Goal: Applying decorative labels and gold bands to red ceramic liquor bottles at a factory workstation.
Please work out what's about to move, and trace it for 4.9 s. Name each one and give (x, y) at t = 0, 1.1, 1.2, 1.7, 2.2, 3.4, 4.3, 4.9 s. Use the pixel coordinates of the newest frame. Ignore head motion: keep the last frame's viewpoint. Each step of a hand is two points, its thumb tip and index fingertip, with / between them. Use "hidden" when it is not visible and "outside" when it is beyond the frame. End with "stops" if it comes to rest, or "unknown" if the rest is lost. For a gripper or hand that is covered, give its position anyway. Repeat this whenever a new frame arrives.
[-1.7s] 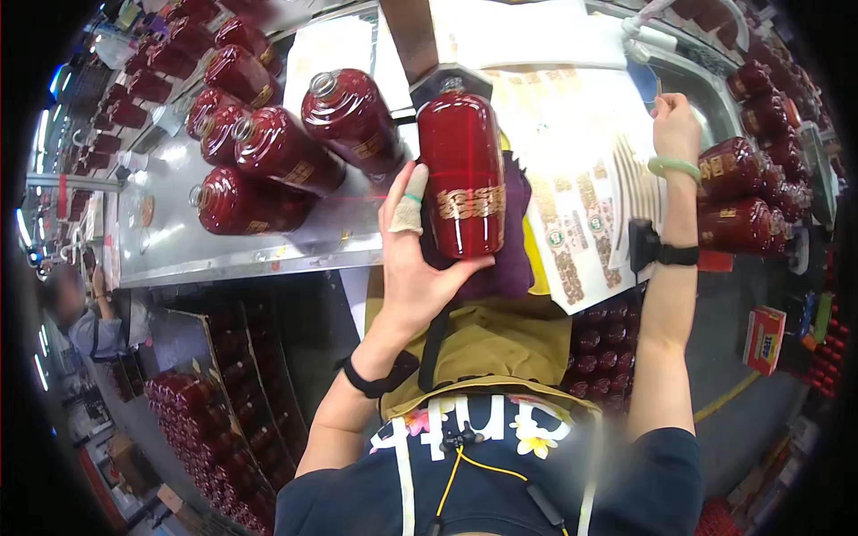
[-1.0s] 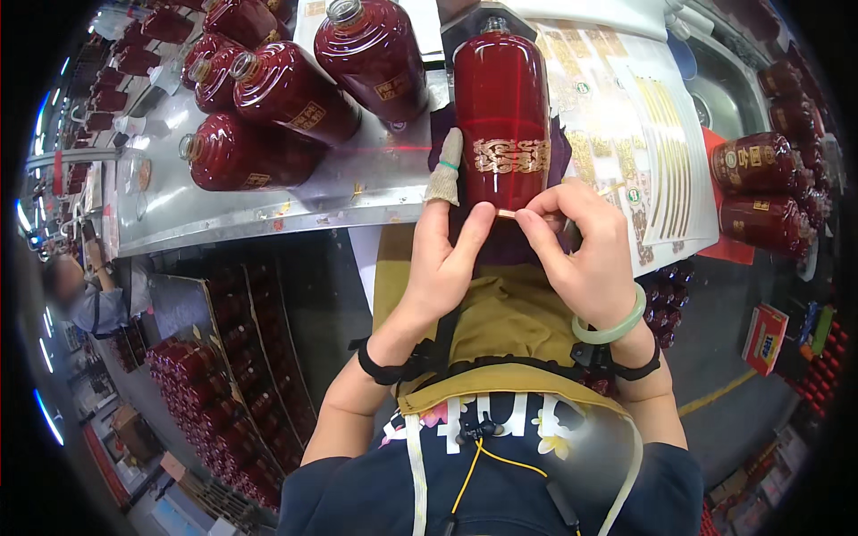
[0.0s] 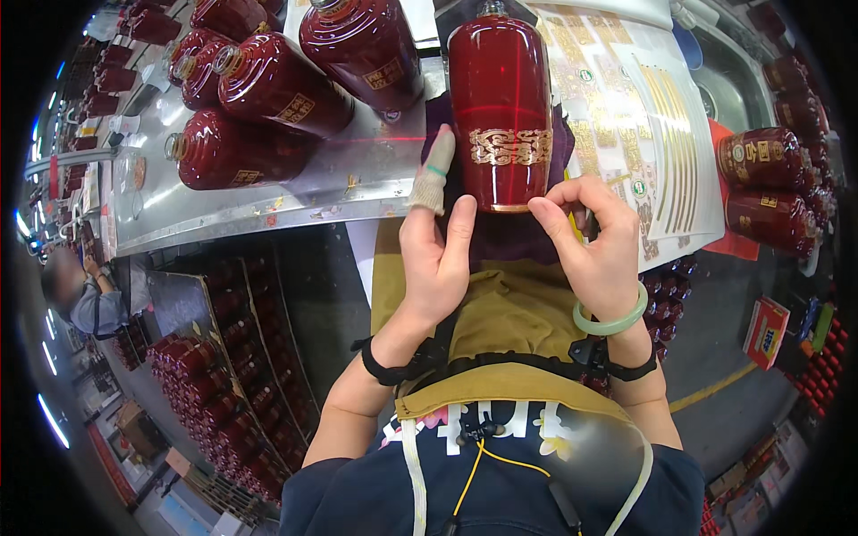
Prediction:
thin gold band strip: (508, 208) (520, 205) (519, 206) (514, 209) (517, 209) (530, 208) (529, 205) (518, 207)
left hand: (474, 201)/(448, 137) (482, 202)/(486, 192) (479, 204)/(481, 190) (476, 197)/(449, 137) (478, 197)/(449, 137) (495, 203)/(503, 197) (482, 211)/(497, 203) (484, 211)/(471, 151)
right hand: (536, 204)/(553, 206) (552, 205)/(561, 203) (551, 206)/(560, 203) (552, 217)/(566, 217) (555, 219)/(568, 221) (553, 205)/(566, 206) (551, 203)/(564, 206) (556, 209)/(570, 211)

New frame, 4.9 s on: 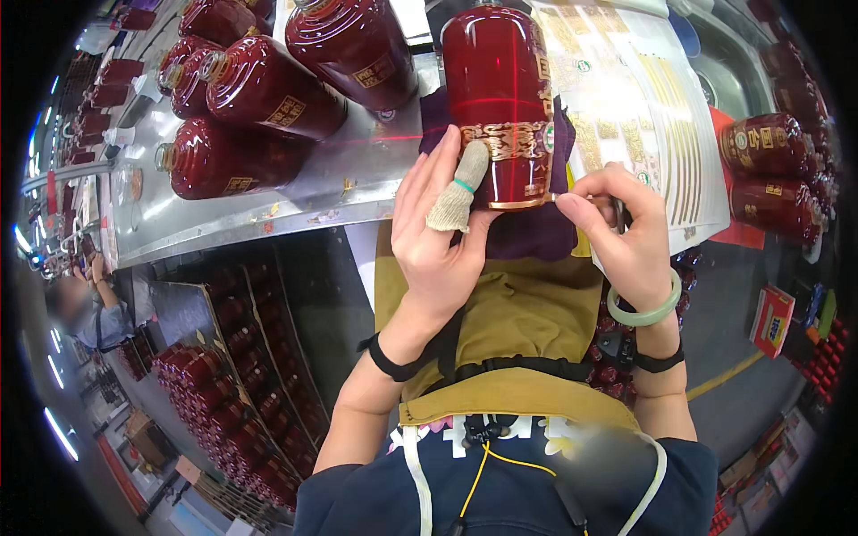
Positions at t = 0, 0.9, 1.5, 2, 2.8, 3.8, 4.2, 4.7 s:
left hand: (485, 209)/(469, 147) (487, 195)/(449, 122) (487, 195)/(448, 125) (483, 200)/(438, 138) (480, 202)/(474, 181) (499, 201)/(501, 198) (474, 205)/(474, 186) (507, 210)/(510, 198)

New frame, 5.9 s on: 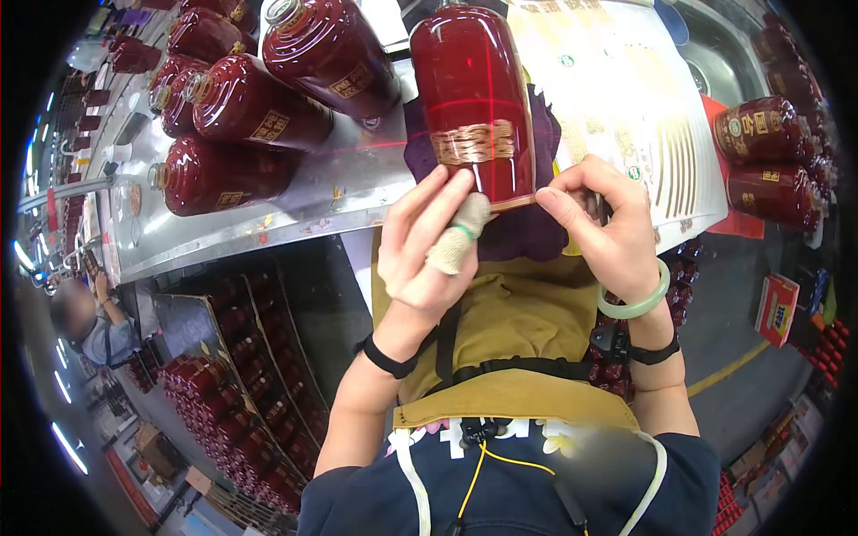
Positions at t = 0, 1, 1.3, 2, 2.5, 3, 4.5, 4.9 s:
left hand: (474, 201)/(474, 190) (469, 202)/(465, 185) (467, 208)/(468, 189) (460, 209)/(463, 194) (484, 204)/(487, 196) (464, 203)/(449, 177) (483, 215)/(447, 178) (500, 210)/(460, 166)
right hand: (542, 198)/(556, 199) (533, 201)/(547, 199) (536, 198)/(550, 197) (533, 197)/(548, 195) (535, 196)/(551, 194) (528, 183)/(537, 180) (528, 178)/(523, 180) (588, 167)/(581, 147)

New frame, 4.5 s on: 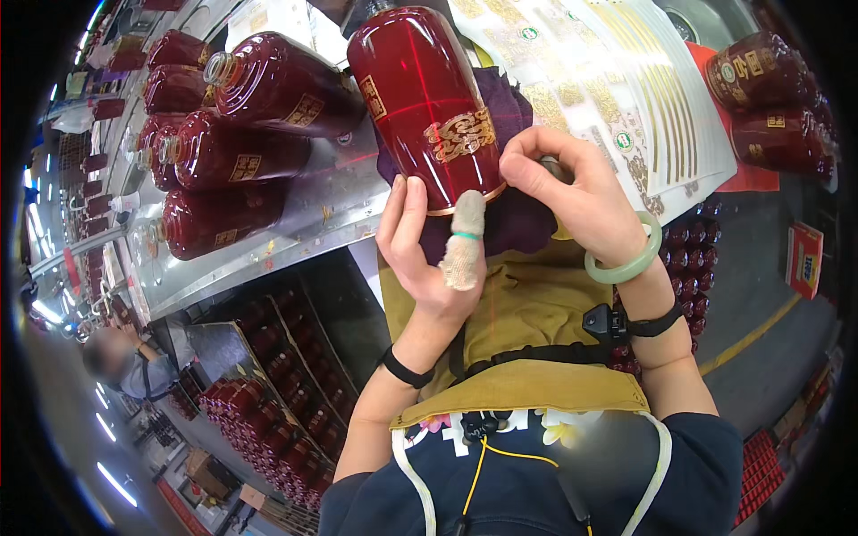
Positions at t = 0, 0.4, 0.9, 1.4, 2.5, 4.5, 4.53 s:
red ceramic liquor bottle: (426, 110) (426, 106) (423, 106) (423, 105) (419, 107) (143, 220) (143, 220)
thin gold band strip: (493, 194) (476, 197) (454, 203) (454, 200) (458, 200) hidden hidden
dark scraper card: (555, 170) (560, 163) (515, 215) (520, 214) (526, 208) hidden hidden
left hand: (467, 211)/(416, 184) (487, 202)/(426, 170) (450, 192)/(403, 142) (432, 197)/(391, 145) (440, 198)/(385, 149) (165, 169)/(133, 169) (183, 155)/(142, 134)
right hand: (499, 169)/(499, 171) (562, 145)/(552, 125) (505, 185)/(506, 170) (512, 181)/(513, 170) (525, 172)/(526, 163) (519, 115)/(509, 113) (516, 118)/(506, 115)

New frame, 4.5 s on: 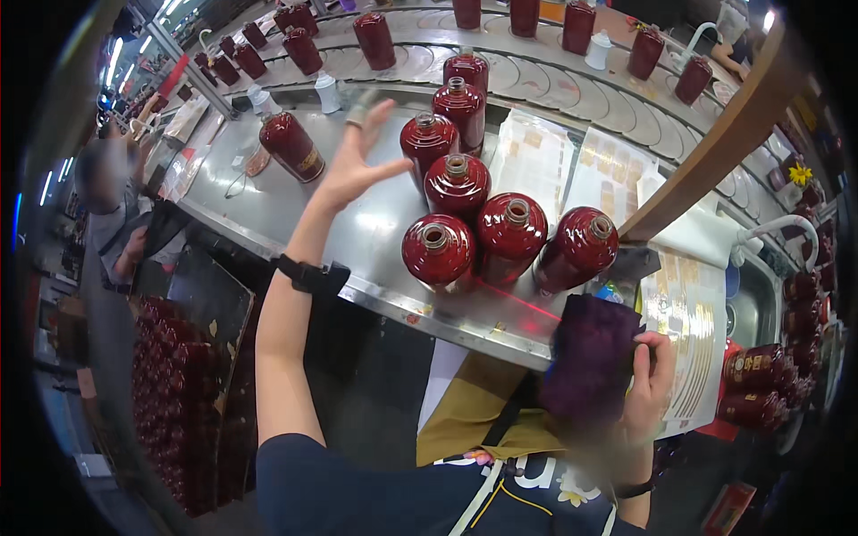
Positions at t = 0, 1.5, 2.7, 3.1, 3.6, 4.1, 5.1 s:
red ceramic liquor bottle: (429, 145) (621, 369) (619, 324) stops
thin gold band strip: hidden hidden hidden (719, 303) (603, 386) stops
left hand: (411, 168)/(380, 99) (609, 325)/(606, 308) (592, 374)/(579, 306) (585, 371)/(584, 309) (582, 385)/(579, 324) (589, 374)/(578, 322) (589, 374)/(577, 322)
right hand: (640, 349)/(637, 345) (578, 420)/(640, 357) (720, 297)/(721, 304) (722, 315)/(719, 317) (613, 391)/(619, 393) (614, 383)/(620, 385) (613, 383)/(619, 386)

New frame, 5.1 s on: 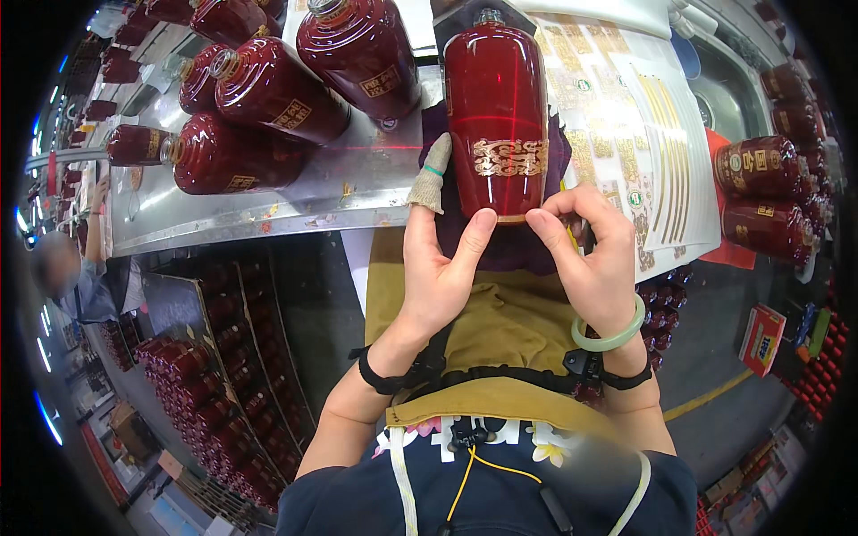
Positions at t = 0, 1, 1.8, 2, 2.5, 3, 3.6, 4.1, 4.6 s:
thin gold band strip: (511, 218) (521, 217) (514, 220) (519, 219) (531, 219) (513, 222) (514, 222) (521, 221) (522, 220)
left hand: (488, 212)/(442, 144) (483, 225)/(482, 211) (478, 214)/(474, 215) (476, 214)/(471, 217) (497, 223)/(505, 211) (498, 224)/(460, 147) (488, 213)/(459, 135) stops
right hand: (533, 217)/(548, 219) (541, 217)/(555, 218) (543, 223)/(555, 221) (552, 221)/(562, 222) (549, 213)/(558, 214) (550, 227)/(562, 225) (547, 224)/(562, 227) (552, 222)/(566, 224) (551, 218)/(564, 222)

